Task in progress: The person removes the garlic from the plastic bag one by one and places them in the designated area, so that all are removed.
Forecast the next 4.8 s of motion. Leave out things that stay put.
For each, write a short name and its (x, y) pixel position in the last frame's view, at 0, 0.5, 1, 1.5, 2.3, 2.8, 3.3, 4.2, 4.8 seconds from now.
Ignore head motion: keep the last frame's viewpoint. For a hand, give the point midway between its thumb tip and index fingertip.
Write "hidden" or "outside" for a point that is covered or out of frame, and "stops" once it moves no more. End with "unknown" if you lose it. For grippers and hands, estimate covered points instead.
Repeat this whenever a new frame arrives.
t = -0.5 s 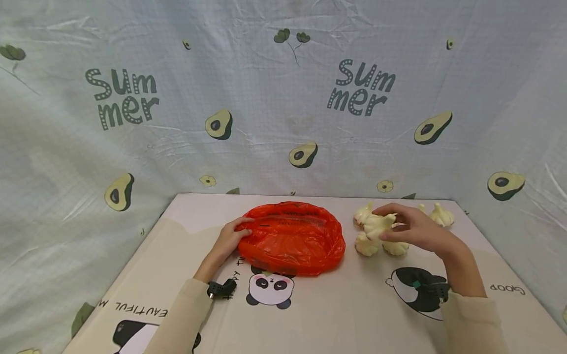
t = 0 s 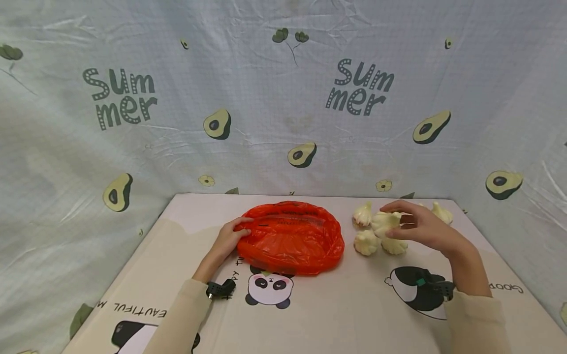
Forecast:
white garlic bulb: (384, 223) (393, 220) (401, 221) (406, 220) (418, 223) (428, 229) (427, 236) (423, 243) (422, 243)
right hand: (379, 223) (388, 220) (396, 219) (400, 220) (417, 224) (423, 229) (421, 235) stops

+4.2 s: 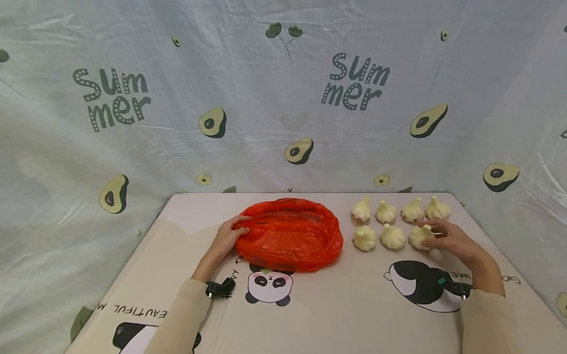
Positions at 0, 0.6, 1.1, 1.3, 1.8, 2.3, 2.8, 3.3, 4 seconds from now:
right hand: (415, 234) (417, 233) (420, 232) (420, 232) (422, 231) (421, 231) (425, 227) (425, 224) (426, 216)

